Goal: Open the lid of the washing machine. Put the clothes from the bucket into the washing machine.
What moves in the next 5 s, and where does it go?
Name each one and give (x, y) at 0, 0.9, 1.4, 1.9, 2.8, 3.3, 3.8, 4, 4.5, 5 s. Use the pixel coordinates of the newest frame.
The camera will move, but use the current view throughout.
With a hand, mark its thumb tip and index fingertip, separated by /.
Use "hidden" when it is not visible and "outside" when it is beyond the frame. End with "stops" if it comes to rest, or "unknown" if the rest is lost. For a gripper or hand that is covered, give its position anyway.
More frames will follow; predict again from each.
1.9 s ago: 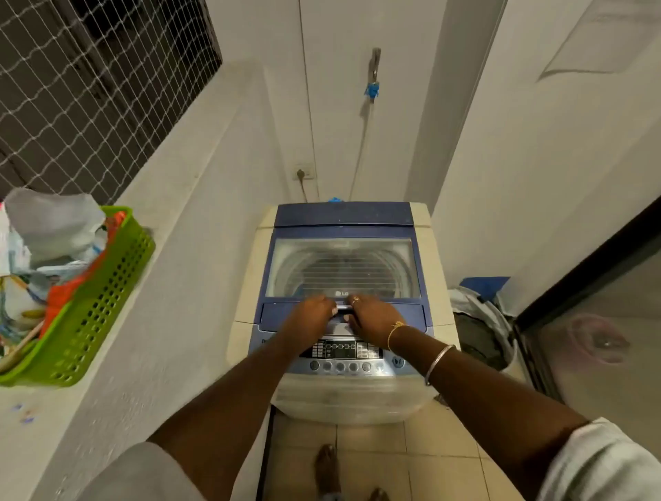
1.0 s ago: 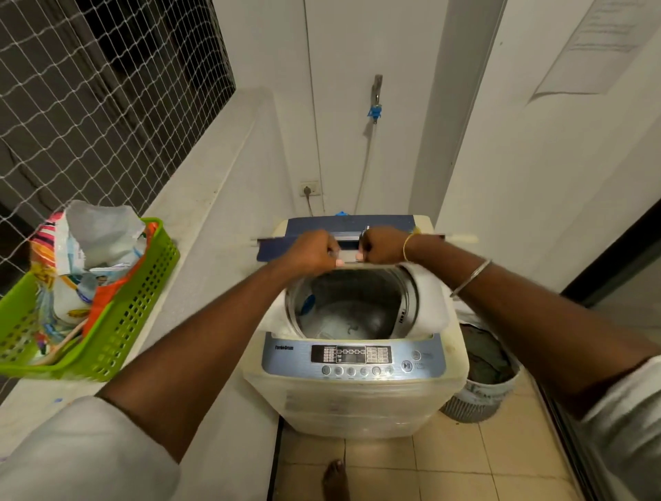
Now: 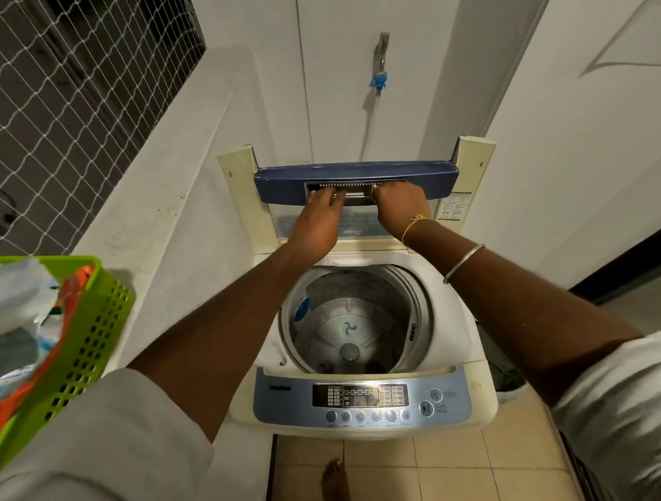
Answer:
grey-green garment: (501, 370) (501, 370) (501, 370) (501, 370) (501, 370) (501, 370) (501, 370) (480, 339) (503, 322) (552, 282)
left hand: (328, 227)/(340, 189) (339, 267)/(337, 237) (357, 313)/(347, 286) (446, 310)/(437, 286) (521, 313)/(510, 292) (505, 326)/(490, 307) (485, 356)/(470, 320) (476, 353)/(469, 323) (496, 318)/(485, 312) (527, 256)/(522, 261)
right hand: (383, 204)/(380, 197) (371, 273)/(375, 234) (377, 324)/(386, 287) (456, 321)/(470, 290) (536, 315)/(535, 286) (519, 330)/(510, 303) (488, 359)/(478, 325) (479, 356)/(473, 335) (503, 313)/(506, 318) (538, 257)/(534, 258)

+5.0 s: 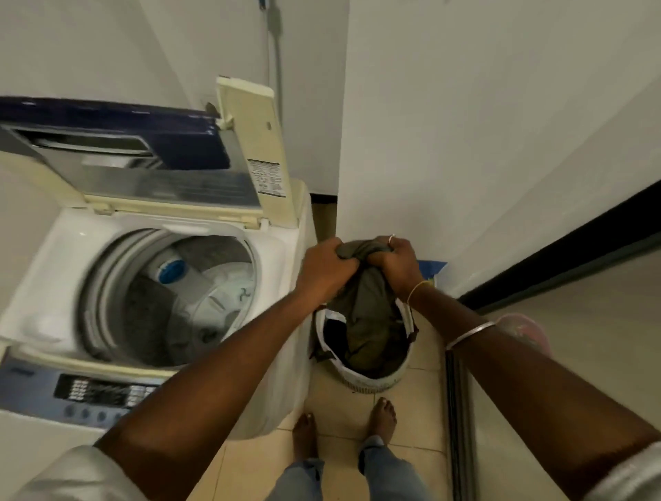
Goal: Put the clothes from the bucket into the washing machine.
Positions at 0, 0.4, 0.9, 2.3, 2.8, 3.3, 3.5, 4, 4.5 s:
grey-green garment: (366, 289) (173, 254) (182, 300) hidden hidden (216, 314) (216, 314) (216, 314) hidden
olive-brown garment: (374, 353) (374, 353) (374, 353) (374, 319) (372, 321) (335, 282) (291, 263) (155, 276) (214, 307)
left hand: (351, 252)/(346, 257) (127, 206)/(129, 196) (138, 285)/(132, 273) (379, 352)/(356, 323) (364, 313)/(362, 312) (320, 250)/(317, 248) (266, 235)/(266, 232) (128, 259)/(122, 245) (172, 274)/(172, 267)
right hand: (363, 256)/(359, 256) (160, 214)/(153, 194) (175, 273)/(182, 247) (371, 353)/(367, 314) (369, 310)/(367, 300) (328, 242)/(324, 241) (285, 224)/(281, 218) (145, 262)/(159, 246) (192, 264)/(201, 259)

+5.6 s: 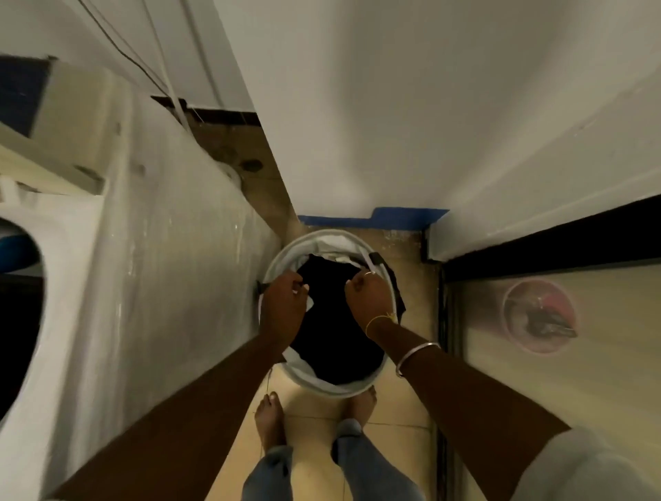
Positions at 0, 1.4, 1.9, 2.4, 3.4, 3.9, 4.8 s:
black garment: (333, 325) (329, 322) (151, 305) outside outside stops
bundle of white and blue clothes: hidden hidden hidden (310, 304) (310, 304) (310, 304) (330, 296)
left hand: (307, 288)/(302, 282) (321, 310)/(319, 284) (86, 281)/(47, 206) outside outside (299, 266)/(303, 277) (313, 296)/(305, 288)
right hand: (348, 282)/(352, 287) (339, 314)/(352, 294) (157, 391)/(262, 280) outside outside (319, 272)/(320, 288) (341, 290)/(345, 283)

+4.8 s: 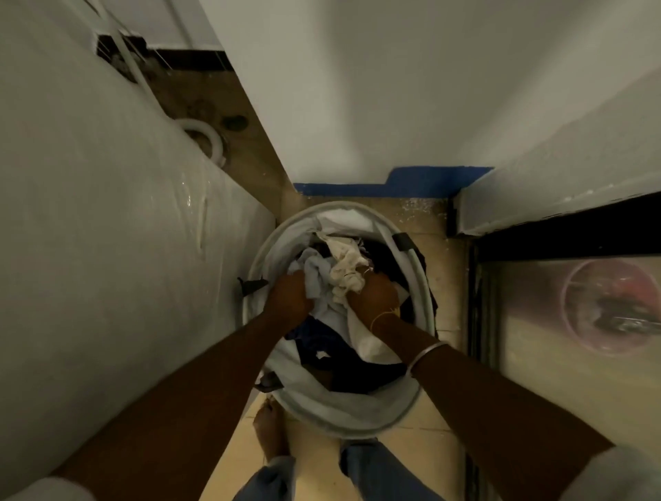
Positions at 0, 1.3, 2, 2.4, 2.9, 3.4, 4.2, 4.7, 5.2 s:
bundle of white and blue clothes: (336, 289) hidden outside outside outside outside stops

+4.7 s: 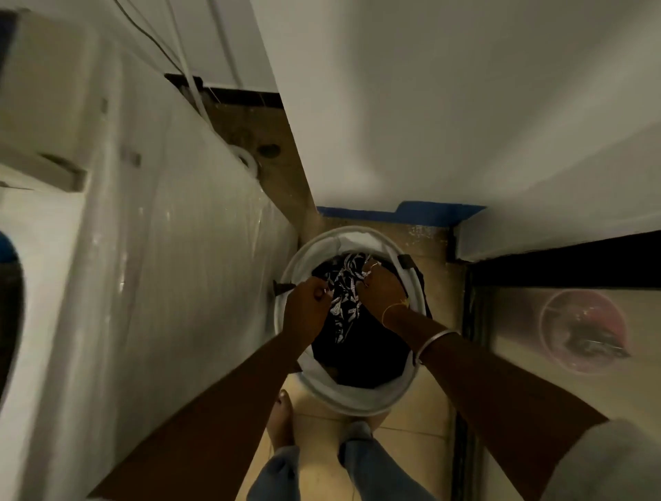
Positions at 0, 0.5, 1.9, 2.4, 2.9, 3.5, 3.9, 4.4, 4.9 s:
black and white leaf-print garment: (346, 294) (346, 295) (149, 235) outside outside (20, 327) outside outside outside
left hand: (329, 293)/(328, 289) (357, 305)/(333, 268) outside unknown
right hand: (360, 282)/(361, 272) (347, 297)/(352, 255) (131, 349)/(147, 341) outside outside outside/(5, 313) outside outside outside

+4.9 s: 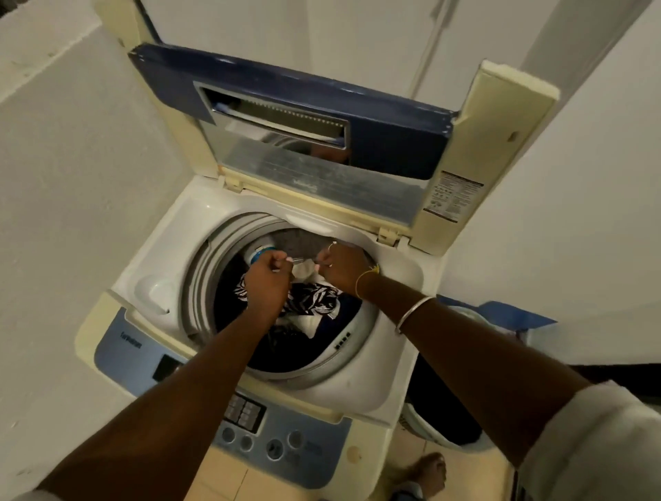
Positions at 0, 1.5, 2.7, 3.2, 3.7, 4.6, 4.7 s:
black garment: (442, 403) (442, 403) (506, 364) (415, 322) (268, 255) (281, 316) (281, 316)
left hand: (292, 259)/(290, 259) (440, 395)/(434, 349) (500, 345)/(504, 341) unknown
right hand: (320, 266)/(320, 263) (433, 387)/(450, 352) (545, 337)/(531, 338) unknown

